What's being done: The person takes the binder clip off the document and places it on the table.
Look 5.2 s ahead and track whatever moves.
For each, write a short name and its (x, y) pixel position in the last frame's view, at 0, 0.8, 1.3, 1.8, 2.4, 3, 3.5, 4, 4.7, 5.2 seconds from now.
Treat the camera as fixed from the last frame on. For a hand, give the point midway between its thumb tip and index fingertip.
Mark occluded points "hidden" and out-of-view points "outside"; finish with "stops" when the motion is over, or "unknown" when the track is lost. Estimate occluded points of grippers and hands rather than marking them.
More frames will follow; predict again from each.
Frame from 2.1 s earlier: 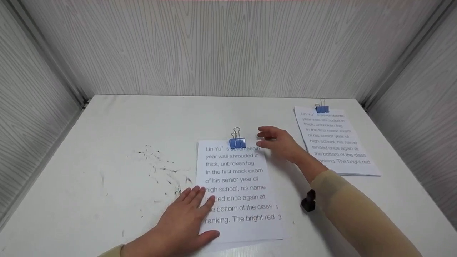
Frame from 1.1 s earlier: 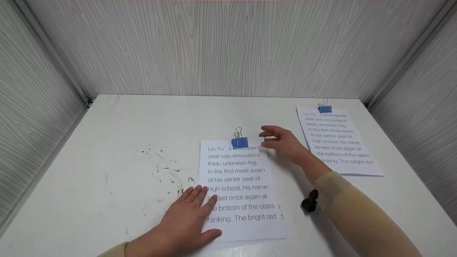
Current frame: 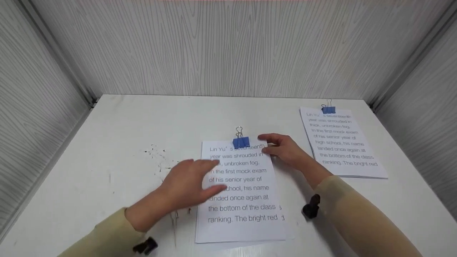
blue binder clip: (241, 142) (241, 142) (240, 142) (241, 141) (240, 140) (239, 140) (240, 141) (240, 141) (240, 141) (230, 128)
left hand: (220, 170) (232, 115) (236, 120) (237, 122) (238, 119) (238, 119) (239, 119) (239, 119) (240, 120) (228, 108)

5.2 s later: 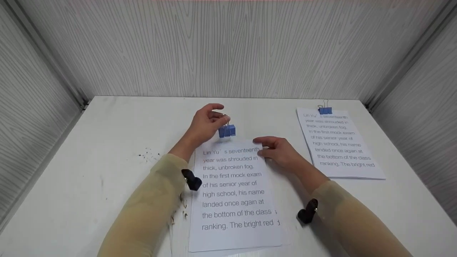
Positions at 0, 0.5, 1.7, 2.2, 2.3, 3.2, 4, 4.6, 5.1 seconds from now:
printed paper stack: (233, 193) (233, 194) (233, 193) (233, 193) (233, 193) (234, 192) (229, 191) (208, 175) (200, 169)
blue binder clip: (227, 131) (176, 135) (140, 151) stops
left hand: (224, 110) (175, 111) (136, 130) (135, 128) (134, 127) (177, 136) (210, 191) unknown
right hand: (253, 144) (252, 144) (253, 144) (252, 144) (252, 144) (256, 141) (251, 190) (230, 173) (220, 166)

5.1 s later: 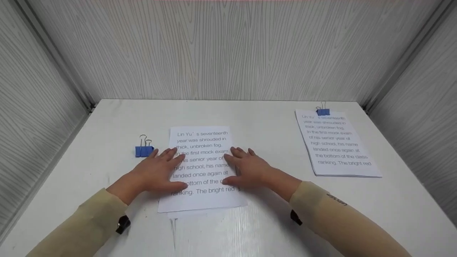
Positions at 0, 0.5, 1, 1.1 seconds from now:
left hand: (183, 166) (182, 164) (193, 155) (202, 150)
right hand: (221, 164) (219, 163) (250, 147) (264, 144)

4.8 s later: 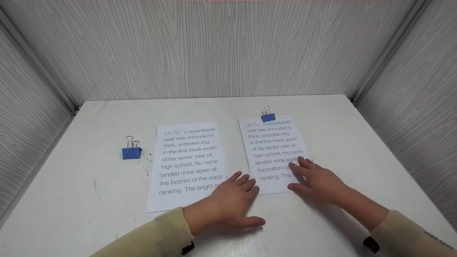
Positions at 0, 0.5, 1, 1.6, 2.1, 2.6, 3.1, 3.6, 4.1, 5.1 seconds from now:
printed paper stack: (275, 152) (266, 161) stops
blue binder clip: (268, 117) (259, 123) (254, 125) stops
left hand: (258, 199) (246, 212) (242, 219) unknown
right hand: (286, 172) (277, 182) (274, 186) (274, 187) (275, 182) (281, 128) (275, 115) (272, 118) (272, 115) (271, 123)

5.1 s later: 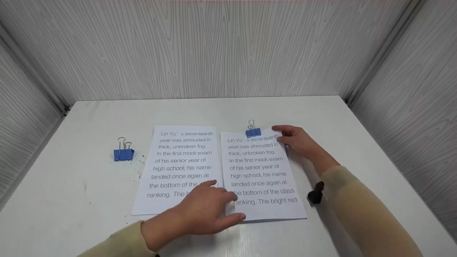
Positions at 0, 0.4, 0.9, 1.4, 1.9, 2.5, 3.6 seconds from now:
left hand: (237, 204) (245, 144) (246, 116) (248, 114) (249, 115) (252, 118) (251, 115)

